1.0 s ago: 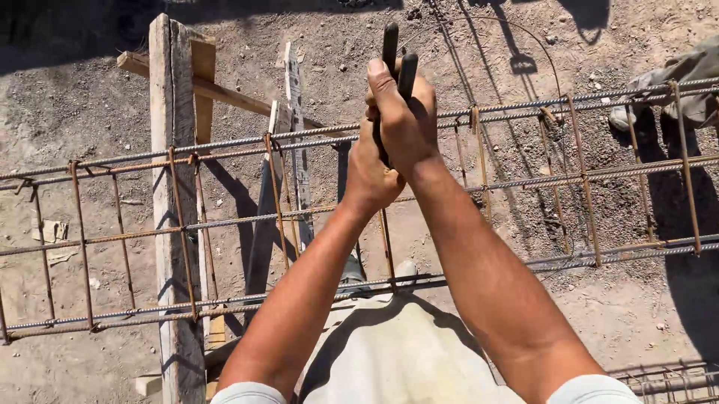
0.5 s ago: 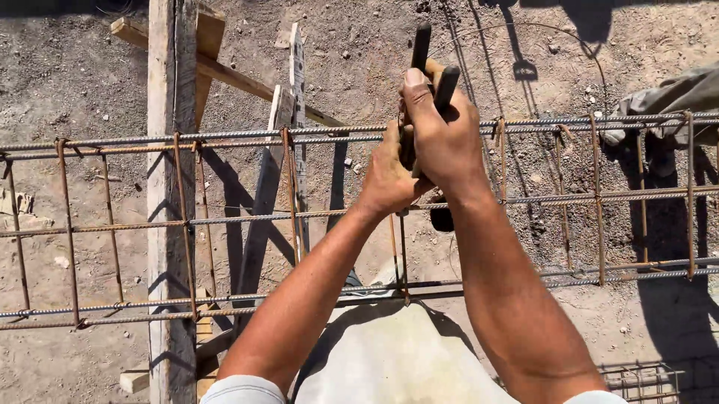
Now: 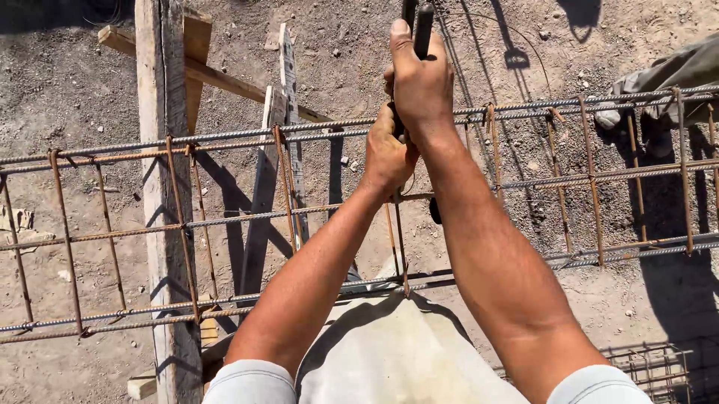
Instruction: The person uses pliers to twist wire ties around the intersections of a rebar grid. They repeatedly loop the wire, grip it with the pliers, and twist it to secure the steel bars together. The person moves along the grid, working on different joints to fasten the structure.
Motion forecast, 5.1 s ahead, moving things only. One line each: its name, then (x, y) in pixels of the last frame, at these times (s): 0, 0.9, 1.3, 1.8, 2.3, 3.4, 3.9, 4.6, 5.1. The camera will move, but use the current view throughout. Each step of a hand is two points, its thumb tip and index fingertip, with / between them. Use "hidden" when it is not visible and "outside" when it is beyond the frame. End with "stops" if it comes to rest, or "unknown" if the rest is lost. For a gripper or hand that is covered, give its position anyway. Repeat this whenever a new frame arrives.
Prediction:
long dark-handled pliers: (409, 73) (444, 171) (408, 174) (432, 167) (444, 138) (509, 154) (424, 251) (295, 79) (361, 113)
thin tie wire: (409, 180) (397, 108) (343, 221) (376, 206) (364, 186) (494, 147) (633, 331) hidden hidden
left hand: (429, 132)/(412, 115) (428, 192)/(424, 180) (406, 202)/(411, 164) (419, 197)/(392, 156) (410, 194)/(401, 161) (478, 179)/(463, 170) (407, 234)/(410, 220) (349, 130)/(330, 133) (383, 178)/(378, 172)
right hand: (400, 32)/(402, 53) (405, 173)/(418, 126) (425, 151)/(374, 150) (430, 136)/(389, 120) (456, 77)/(442, 73) (589, 102)/(582, 122) (644, 361)/(667, 343) outside/(646, 391) outside

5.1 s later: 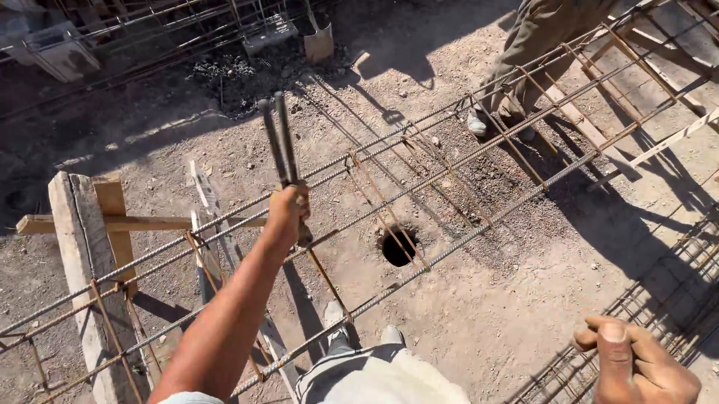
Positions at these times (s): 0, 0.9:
long dark-handled pliers: (289, 171) (217, 146)
left hand: (324, 216)/(319, 213) (235, 142)/(249, 147)
right hand: (602, 325)/(589, 326) (416, 278)/(421, 237)

